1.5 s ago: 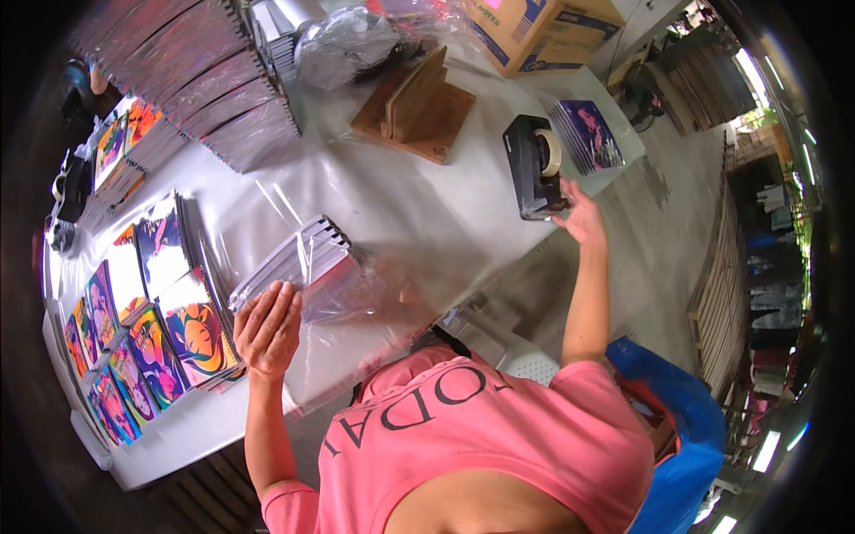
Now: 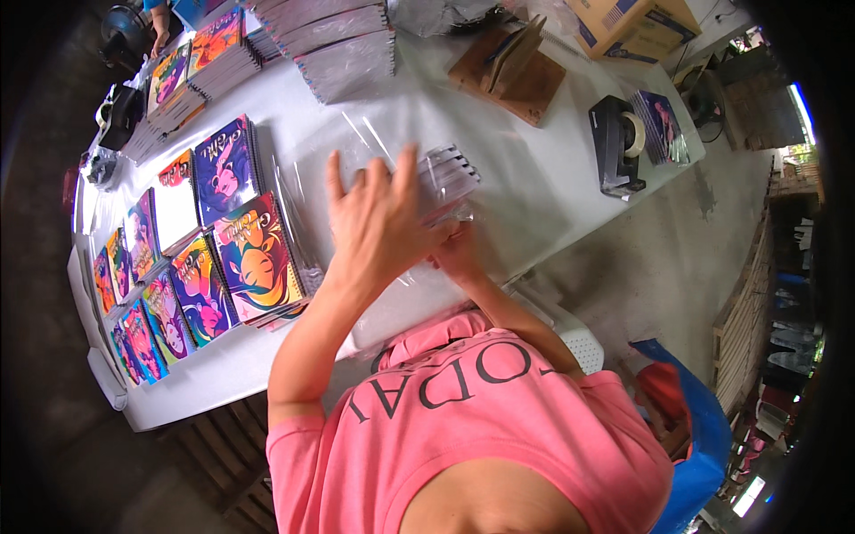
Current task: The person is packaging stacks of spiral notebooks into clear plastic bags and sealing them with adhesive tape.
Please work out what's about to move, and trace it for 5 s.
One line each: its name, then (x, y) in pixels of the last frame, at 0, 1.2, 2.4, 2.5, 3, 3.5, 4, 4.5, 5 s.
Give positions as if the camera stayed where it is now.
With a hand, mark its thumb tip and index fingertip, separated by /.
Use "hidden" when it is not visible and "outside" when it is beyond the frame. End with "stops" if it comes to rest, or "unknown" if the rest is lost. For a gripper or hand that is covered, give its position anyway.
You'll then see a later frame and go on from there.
plastic-wrapped stack of spiral notebooks: (425, 190) (422, 214) (422, 214) (422, 214) (422, 214) (422, 214) (402, 202) (432, 181) (431, 184)
left hand: (427, 220)/(425, 150) (446, 296)/(385, 307) (355, 290)/(385, 274) (386, 299)/(391, 288) (401, 310)/(408, 301) (374, 301)/(323, 276) (387, 291)/(396, 235) (397, 295)/(423, 210) (366, 299)/(408, 214)
right hand: (405, 241)/(413, 254) (521, 216)/(520, 197) (504, 203)/(496, 195) (499, 207)/(492, 200) (499, 219)/(507, 142) (485, 216)/(476, 161) (483, 237)/(427, 229) (379, 157)/(362, 157) (631, 170)/(643, 168)

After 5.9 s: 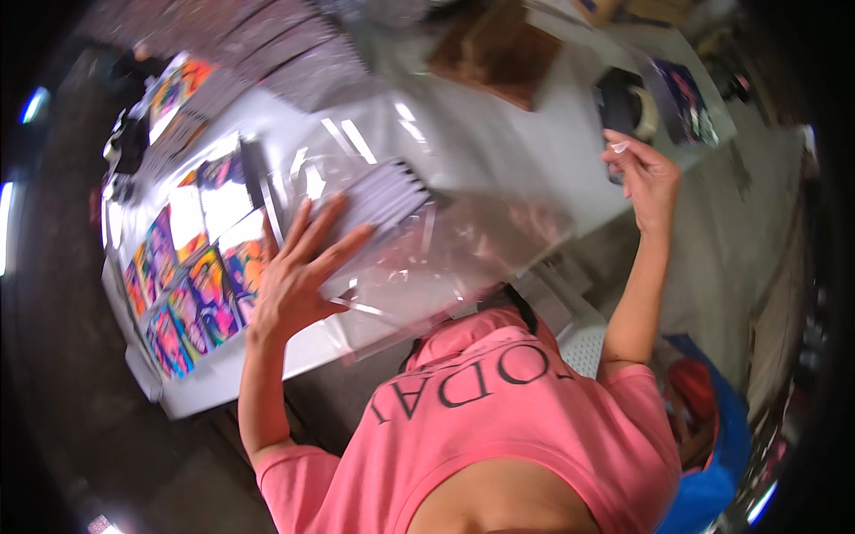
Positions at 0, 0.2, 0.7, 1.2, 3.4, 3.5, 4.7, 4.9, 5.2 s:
plastic-wrapped stack of spiral notebooks: (370, 216) (363, 218) (360, 216) (347, 230) (364, 214) (365, 214) (385, 206) (394, 204) (386, 199)
left hand: (344, 305)/(368, 227) (343, 299)/(375, 224) (347, 294)/(377, 223) (344, 209)/(303, 189) (346, 243)/(356, 234) (347, 243)/(356, 235) (368, 246)/(355, 210) (368, 265)/(341, 197) (298, 234)/(324, 217)
right hand: (614, 151)/(606, 140) (397, 197)/(397, 191) (437, 189)/(436, 162) (385, 232)/(363, 140) (655, 199)/(647, 178) (646, 201)/(640, 186) (385, 239)/(401, 263) (404, 228)/(422, 250) (478, 176)/(462, 164)

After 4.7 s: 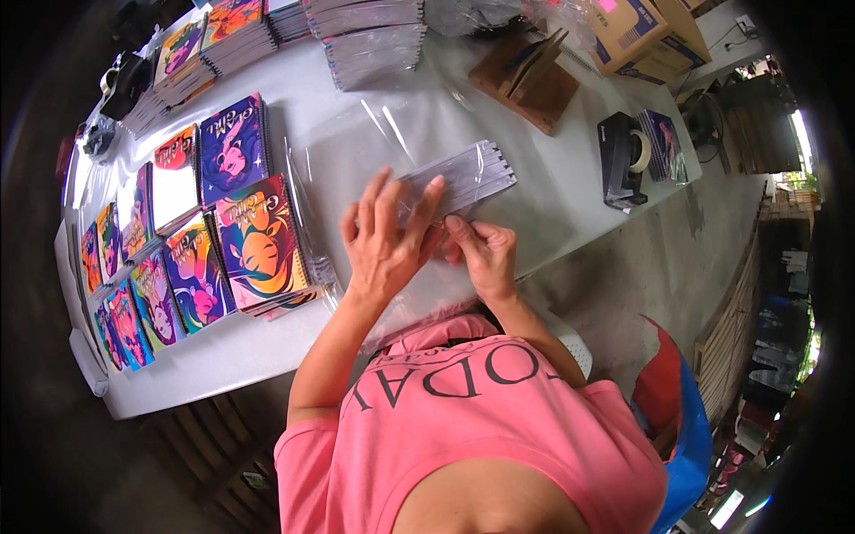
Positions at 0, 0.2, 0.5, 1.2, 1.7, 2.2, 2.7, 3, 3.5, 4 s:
plastic-wrapped stack of spiral notebooks: (449, 187) (445, 189) (414, 187) (665, 159) (654, 138) (669, 148) stops
stack of assorted Glam Girl notebooks: hidden hidden hidden hidden hidden hidden (260, 241) (203, 319) (217, 439) (179, 401)
left hand: (429, 222)/(440, 180) (426, 241)/(423, 165) (338, 202)/(351, 194) (676, 188)/(684, 141) (665, 158)/(639, 125) (614, 218)/(593, 173) (279, 448)/(259, 402) (229, 422)/(235, 389) (221, 469)/(204, 436) (191, 434)/(180, 407)
right hand: (450, 217)/(452, 245) (449, 215)/(458, 240) (533, 177)/(507, 167) (696, 185)/(691, 172) (685, 162)/(682, 156) (703, 113)/(702, 106) (271, 296)/(245, 256) (246, 322)/(229, 313) (209, 307)/(190, 292) (163, 336)/(149, 323)

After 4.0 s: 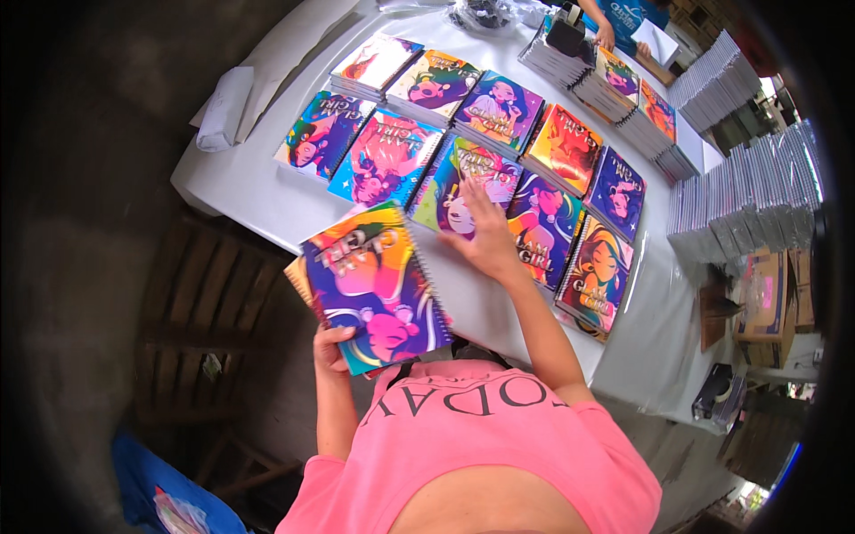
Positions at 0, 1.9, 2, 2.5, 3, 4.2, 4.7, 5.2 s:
stack of assorted Glam Girl notebooks: (374, 287) (294, 235) (293, 229) (272, 164) (332, 175) (417, 223) (481, 221) (499, 267)
left hand: (352, 331)/(357, 290) (251, 225)/(281, 198) (252, 223)/(283, 197) (241, 187)/(275, 165) (267, 190)/(300, 175) (347, 204)/(385, 192) (403, 220)/(439, 206) (440, 228)/(474, 220)
right hand: (458, 227)/(458, 201) (272, 168)/(254, 169) (276, 150)/(258, 146) (308, 129)/(298, 115) (417, 104)/(420, 91) (520, 139)/(518, 117) (562, 172)/(552, 160) (623, 197)/(626, 189)

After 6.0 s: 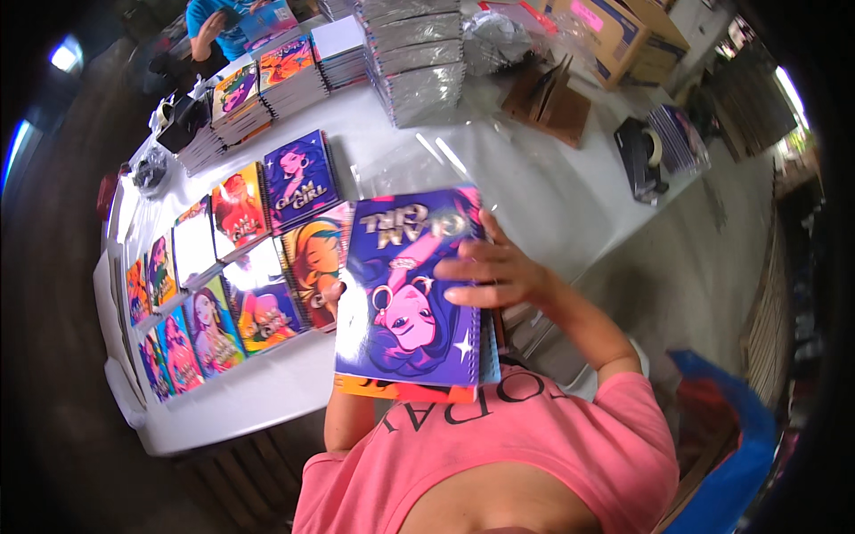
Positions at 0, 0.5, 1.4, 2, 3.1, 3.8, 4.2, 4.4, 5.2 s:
stack of assorted Glam Girl notebooks: (414, 291) (527, 218) (518, 238) (484, 213) (481, 211) (484, 212) (481, 205) (481, 205) (479, 211)
clear plastic wrapping sheet: (427, 174) (427, 174) (427, 174) (472, 247) (462, 245) (466, 241) (462, 236) (470, 235) (470, 235)
left hand: (308, 304)/(341, 268) (516, 269)/(443, 218) (507, 255)/(459, 242) (441, 269)/(402, 266) (412, 251)/(373, 243) (403, 256)/(400, 255) (435, 270)/(401, 217) (462, 243)/(419, 186) (492, 213)/(443, 178)
right hand: (460, 298)/(445, 290) (551, 242)/(536, 158) (530, 237)/(518, 209) (495, 209)/(493, 208) (494, 210)/(491, 209) (494, 207)/(492, 208) (490, 201)/(489, 203) (490, 204)/(488, 203) (479, 211)/(495, 165)

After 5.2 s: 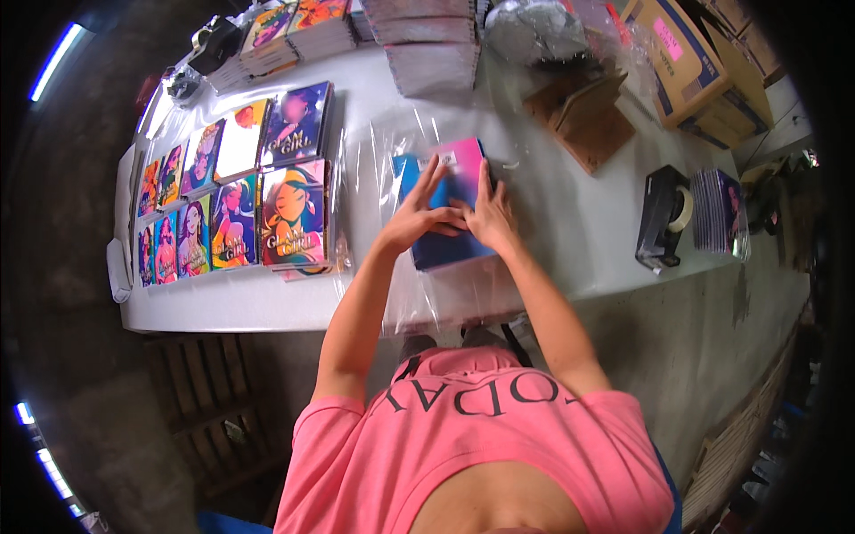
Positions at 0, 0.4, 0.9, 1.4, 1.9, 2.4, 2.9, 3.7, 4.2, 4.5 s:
clear plastic wrapping sheet: (444, 224) (442, 221) (451, 223) (476, 223) (447, 218) (445, 226) (444, 226) (454, 225) (451, 222) (448, 221)
left hand: (452, 213)/(422, 161) (404, 125)/(390, 109) (447, 244)/(449, 202) (455, 240)/(452, 198) (462, 242)/(486, 194) (454, 246)/(468, 194) (474, 247)/(445, 176) (442, 225)/(434, 187) (428, 230)/(424, 183) (423, 226)/(421, 183)
right hand: (450, 205)/(490, 162) (457, 209)/(495, 168) (504, 207)/(536, 187) (552, 220)/(565, 221) (479, 235)/(486, 233) (486, 220)/(451, 191) (466, 207)/(458, 195) (447, 228)/(410, 170) (671, 250)/(679, 250) (669, 249)/(661, 249)

